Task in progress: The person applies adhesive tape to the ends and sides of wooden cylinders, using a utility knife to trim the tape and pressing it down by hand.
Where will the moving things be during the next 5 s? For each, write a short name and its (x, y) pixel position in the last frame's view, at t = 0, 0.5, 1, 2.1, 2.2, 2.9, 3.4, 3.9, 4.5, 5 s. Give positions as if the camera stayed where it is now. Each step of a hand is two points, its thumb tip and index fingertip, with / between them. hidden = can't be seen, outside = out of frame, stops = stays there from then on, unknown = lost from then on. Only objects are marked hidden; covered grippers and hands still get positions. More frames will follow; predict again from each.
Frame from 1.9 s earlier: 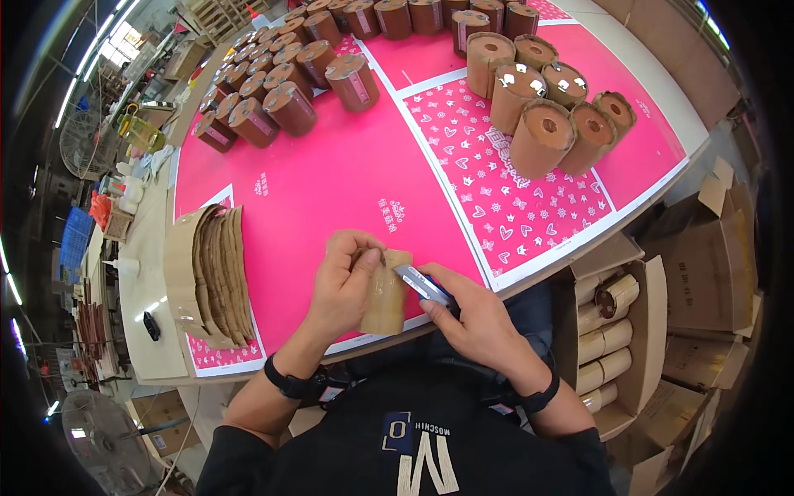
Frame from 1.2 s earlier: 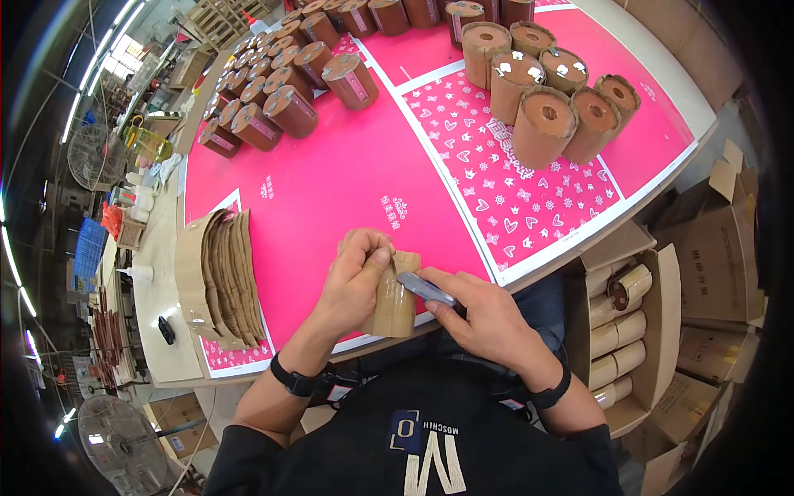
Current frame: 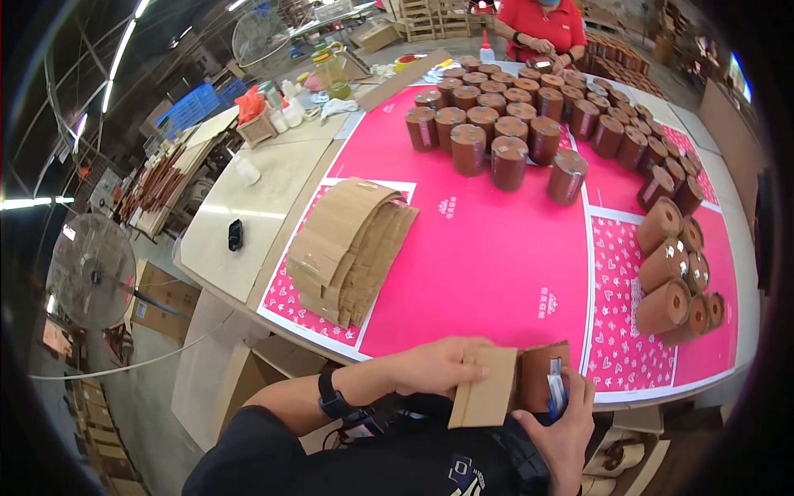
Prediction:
blue utility knife: (556, 389) (593, 348) (586, 360) (659, 354) (666, 318) (559, 377) (525, 398) (529, 394) (519, 403) (530, 374)
brown wooden cylinder: (541, 378) (560, 341) (560, 345) (572, 196) (581, 197) stops
brown paper wrapper: (485, 386) (343, 157) (335, 222) stops
brown wooden cylinder: (663, 308) (663, 308) (663, 308) (663, 308) (666, 300) (520, 368) (501, 357) (472, 339) (491, 361) (498, 365)
brown paper wrapper: (656, 311) (656, 311) (656, 311) (656, 311) (659, 305) (519, 371) (498, 359) (469, 343) (488, 363) (495, 367)
left hand: (489, 367)/(500, 346) (320, 235)/(325, 200) (375, 295)/(364, 244) (569, 218)/(539, 186) (565, 233)/(542, 191) (533, 343)/(534, 325) (499, 334)/(500, 310) (485, 315)/(487, 288) (502, 337)/(507, 328) (514, 335)/(521, 329)
right hand: (521, 414)/(568, 372) (570, 357)/(594, 328) (548, 367)/(589, 329) (648, 345)/(668, 331) (656, 321)/(675, 305) (538, 365)/(542, 350) (501, 401)/(521, 372) (513, 409)/(533, 376) (512, 406)/(521, 381) (529, 382)/(533, 369)

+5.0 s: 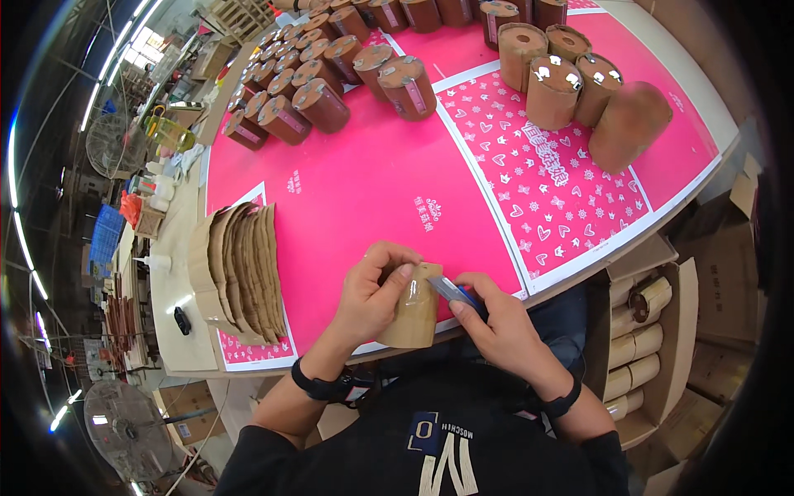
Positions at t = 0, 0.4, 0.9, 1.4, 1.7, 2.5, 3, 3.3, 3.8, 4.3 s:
blue utility knife: (457, 295) (454, 288) (451, 287) (451, 287) (452, 290) (450, 292) (452, 295) (453, 296) (453, 315) (492, 330)
brown wooden cylinder: (409, 306) (411, 309) (410, 311) (411, 306) (411, 315) (408, 312) (410, 313) (410, 313) (411, 313) (423, 315)
brown paper wrapper: (409, 310) (411, 313) (410, 315) (411, 310) (411, 319) (409, 316) (410, 317) (410, 316) (411, 315) (394, 291)
left hand: (408, 268)/(414, 257) (421, 263)/(419, 261) (417, 261)/(420, 261) (417, 255)/(417, 258) (422, 266)/(419, 261) (420, 265)/(419, 263) (420, 265)/(417, 269) (421, 263)/(419, 266) (419, 263)/(416, 270) (414, 268)/(398, 258)
right hand: (457, 305)/(459, 287) (456, 293)/(461, 274) (454, 291)/(458, 273) (452, 292)/(454, 275) (452, 298)/(453, 278) (451, 299)/(450, 276) (452, 301)/(453, 279) (451, 302)/(454, 278) (447, 324)/(450, 305) (463, 352)/(472, 315)

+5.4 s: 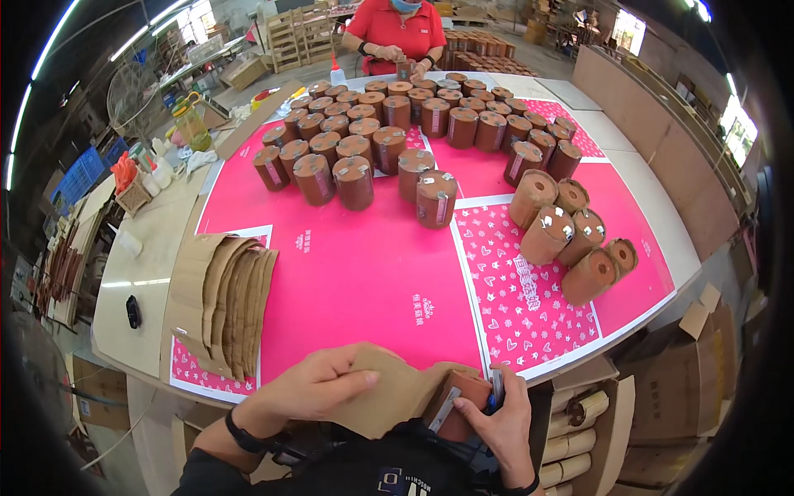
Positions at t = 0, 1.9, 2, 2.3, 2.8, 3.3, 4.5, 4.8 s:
blue utility knife: (495, 392) (563, 347) (566, 344) (561, 313) (559, 325) (551, 330) (545, 323) (494, 360)
brown wooden cylinder: (457, 405) (419, 282) (422, 279) (419, 261) (402, 229) (431, 182) (461, 164) (461, 164)
brown paper wrapper: (382, 391) (208, 285) stops
brown wooden cylinder: (533, 197) (533, 197) (533, 197) (533, 197) (533, 197) (533, 197) (459, 322) (427, 386)
brown paper wrapper: (527, 206) (527, 206) (527, 206) (527, 206) (527, 206) (527, 206) (456, 324) (425, 390)
left hand: (376, 376)/(397, 360) (421, 307)/(390, 268) (427, 304)/(393, 265) (430, 290)/(395, 252) (413, 253)/(384, 221) (447, 205)/(415, 187) (442, 305)/(429, 291) (428, 369)/(416, 349)
right hand: (458, 402)/(499, 370) (557, 322)/(572, 311) (558, 323)/(574, 310) (544, 314)/(562, 299) (544, 323)/(558, 309) (535, 327)/(548, 317) (530, 325)/(547, 307) (493, 374)/(495, 359)

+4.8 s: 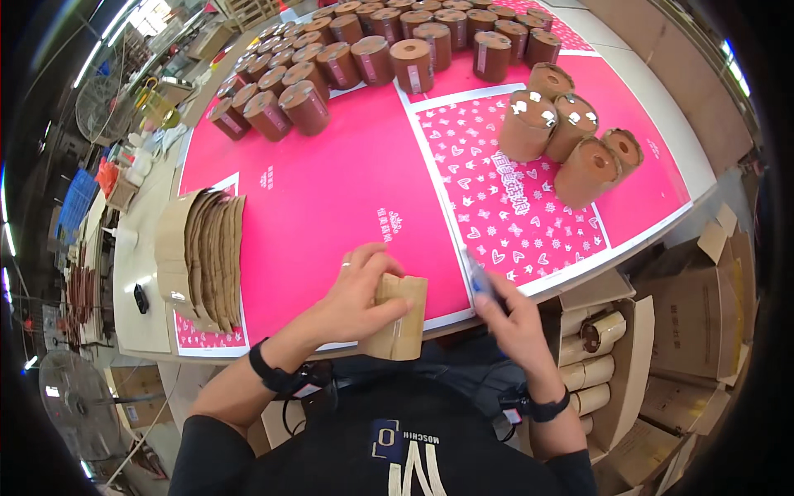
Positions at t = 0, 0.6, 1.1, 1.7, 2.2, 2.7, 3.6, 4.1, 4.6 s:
blue utility knife: (480, 280) (454, 326) (456, 330) (454, 334) (459, 377) (446, 326) (534, 299) (491, 258) (526, 309)
brown wooden cylinder: (396, 317) (401, 323) (404, 326) (404, 326) (408, 322) (414, 343) (480, 312) (455, 248) (435, 272)
brown paper wrapper: (396, 321) (401, 327) (403, 331) (403, 331) (377, 305) (365, 329) (280, 201) (193, 246) (173, 253)
left hand: (404, 296)/(391, 274) (402, 275)/(406, 281) (413, 280)/(407, 291) (411, 274)/(407, 289) (396, 244)/(409, 250) (370, 308)/(370, 258) (233, 259)/(232, 222) (212, 287)/(202, 262) (431, 315)/(412, 236)
right hand: (479, 299)/(483, 279) (453, 344)/(460, 310) (455, 348)/(462, 313) (456, 355)/(461, 320) (465, 388)/(461, 360) (415, 353)/(450, 301) (500, 335)/(504, 296) (456, 278)/(468, 235) (489, 308)/(503, 293)

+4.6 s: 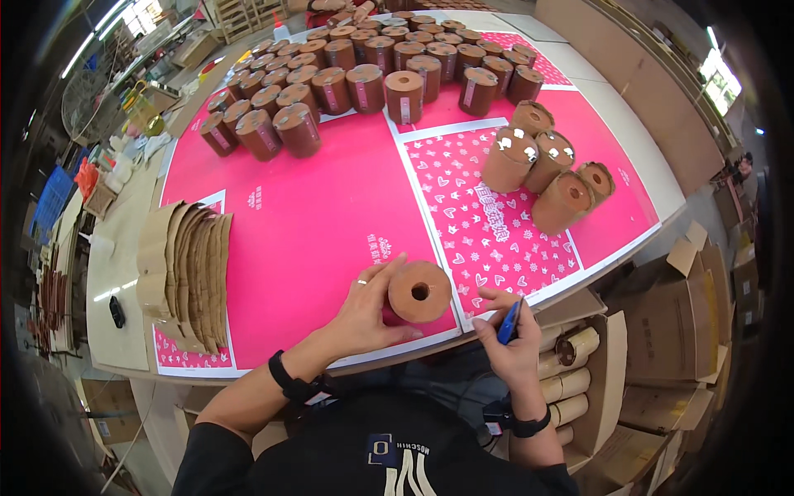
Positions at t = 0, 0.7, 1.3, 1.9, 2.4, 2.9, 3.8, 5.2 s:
blue utility knife: (509, 322) (529, 331) (524, 337) (527, 339) (524, 340) (529, 360) (463, 340) (449, 331)
brown wooden cylinder: (418, 293) (394, 255) (369, 202) (349, 142) (341, 122) stops
paper-wrapped wooden cylinder: (509, 159) (509, 159) (509, 159) (509, 159) (509, 159) (499, 174) (407, 305) (396, 328)
left hand: (417, 332)/(400, 258) (372, 236)/(398, 247) (368, 202)/(364, 196) (341, 160)/(351, 125) (405, 166)/(418, 129) (510, 190)/(479, 135) (412, 288)/(392, 276) (404, 355)/(405, 284)
right hand: (474, 323)/(487, 309) (502, 330)/(513, 317) (498, 335)/(510, 322) (504, 336)/(516, 324) (500, 337)/(511, 326) (504, 358)/(518, 343) (440, 350)/(455, 320) (416, 339)/(432, 310)

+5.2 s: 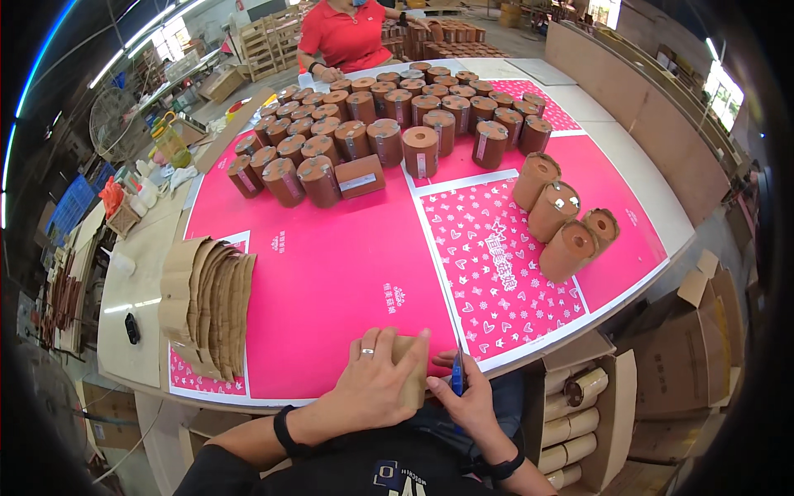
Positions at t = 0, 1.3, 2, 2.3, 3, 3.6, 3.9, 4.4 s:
blue utility knife: (458, 373) (467, 380) (463, 363) (471, 365) (440, 369) (435, 372) (434, 373) (428, 385)
left hand: (414, 395)/(417, 330) (417, 398)/(415, 322) (405, 399)/(416, 334) (401, 379)/(386, 321) (403, 337)/(402, 333) (401, 331)/(399, 334) stops
right hand: (426, 381)/(442, 354) (444, 383)/(451, 366) (440, 368)/(452, 348) (472, 377)/(472, 357) (446, 378)/(450, 358) (441, 379)/(442, 359) (441, 380)/(441, 359) (432, 394)/(428, 371)

